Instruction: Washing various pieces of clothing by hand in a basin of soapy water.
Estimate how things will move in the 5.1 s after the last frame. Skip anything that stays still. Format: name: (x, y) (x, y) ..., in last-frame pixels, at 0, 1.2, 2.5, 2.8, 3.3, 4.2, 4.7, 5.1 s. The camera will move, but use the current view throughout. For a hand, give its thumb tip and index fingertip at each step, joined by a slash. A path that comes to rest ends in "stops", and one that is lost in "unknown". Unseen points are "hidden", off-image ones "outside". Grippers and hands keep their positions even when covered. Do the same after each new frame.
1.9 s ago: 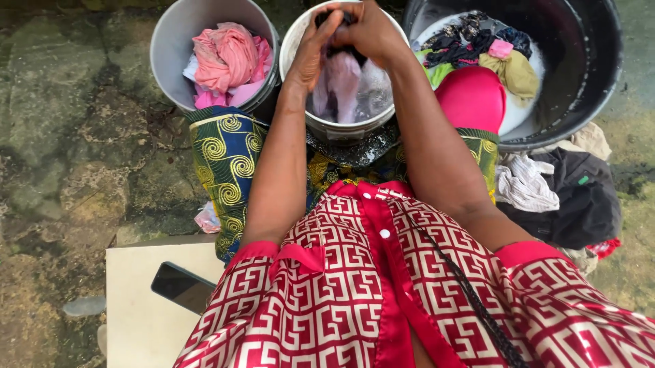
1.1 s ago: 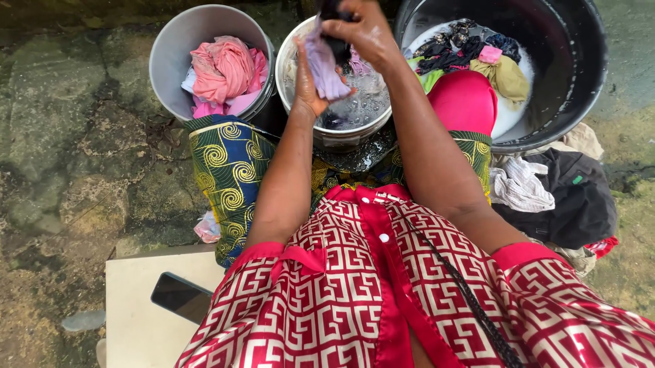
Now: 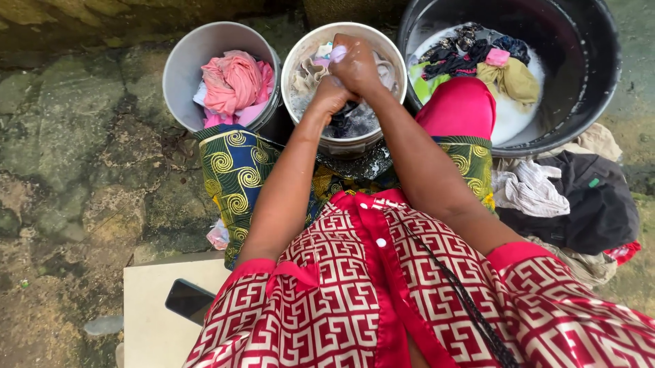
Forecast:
lavender and black garment: (337, 67) (331, 78) (331, 91) (319, 78) (187, 83) (203, 90) stops
navy blue garment: (337, 125) (337, 125) (337, 125) (337, 125) (337, 125) (340, 108) (332, 55) (335, 81)
left hand: (361, 97)/(355, 88) (344, 88)/(356, 94) (351, 101)/(334, 91) (343, 90)/(334, 89) (230, 56)/(244, 53) (319, 91)/(300, 88) (306, 45)/(323, 53) (304, 48)/(305, 42)
right hand: (329, 67)/(335, 62) (338, 46)/(328, 44) (349, 43)/(348, 65) (338, 31)/(332, 53) (310, 69)/(304, 73) (341, 100)/(350, 95) (332, 29)/(338, 32) (366, 44)/(369, 35)

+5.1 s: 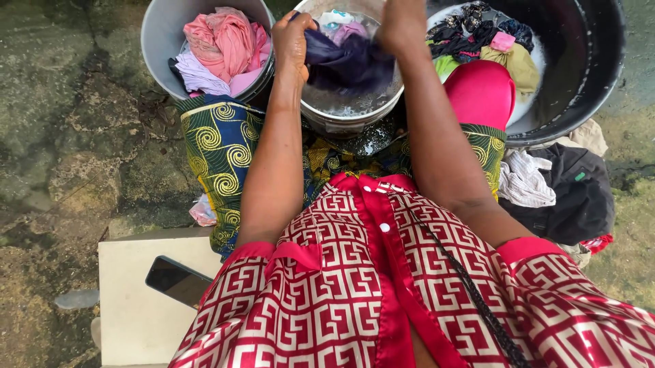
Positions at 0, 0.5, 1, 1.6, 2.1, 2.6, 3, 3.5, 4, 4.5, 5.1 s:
navy blue garment: (346, 63) (344, 96) (347, 108) (356, 41) (348, 43) (346, 61) (329, 36) (357, 60) (364, 80) (359, 73) (352, 63)
left hand: (311, 21)/(312, 14) (328, 97)/(315, 71) (334, 104)/(332, 100) (322, 18)/(338, 37) (345, 12)/(355, 16) (317, 20)/(333, 31) (311, 3)/(326, 13) (335, 12)/(343, 27) (328, 94)/(327, 86) (339, 113)/(333, 105) (338, 16)/(340, 22)
right hand: (378, 23)/(383, 13) (343, 120)/(355, 110) (334, 86)/(343, 78) (330, 34)/(339, 16) (329, 31)/(339, 32) (326, 41)/(339, 24) (300, 53)/(319, 30) (351, 17)/(365, 27) (352, 99)/(355, 96) (355, 111)/(356, 108) (344, 81)/(340, 42)

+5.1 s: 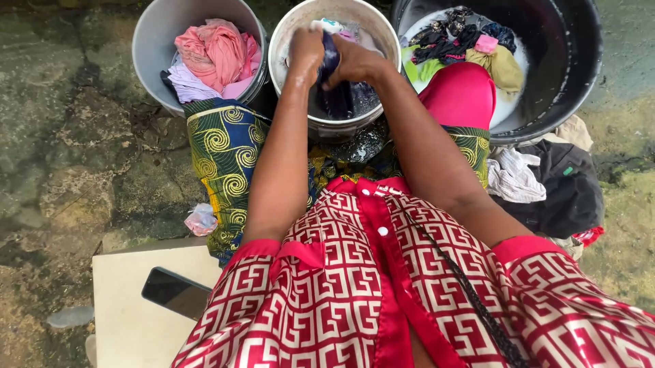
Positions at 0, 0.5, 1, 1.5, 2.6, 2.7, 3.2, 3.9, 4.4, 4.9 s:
navy blue garment: (333, 74) (331, 41) (347, 40) (329, 60) (335, 63) (341, 69) (333, 79) (348, 89) (349, 88) (237, 37)
left hand: (319, 28)/(321, 34) (291, 21)/(278, 23) (375, 79)/(351, 17) (339, 76)/(338, 65) (337, 34)/(341, 48) (339, 35)/(351, 52) (348, 78)/(352, 79) (360, 72)/(339, 58) (357, 75)/(335, 63) (272, 20)/(283, 27)
right hand: (326, 91)/(321, 54) (342, 34)/(338, 23) (353, 11)/outside (339, 34)/(338, 10) (344, 26)/(340, 15) (349, 25)/(338, 4) (339, 32)/(335, 6) (351, 1)/(351, 32) (335, 7)/(332, 37) (309, 80)/(276, 47)

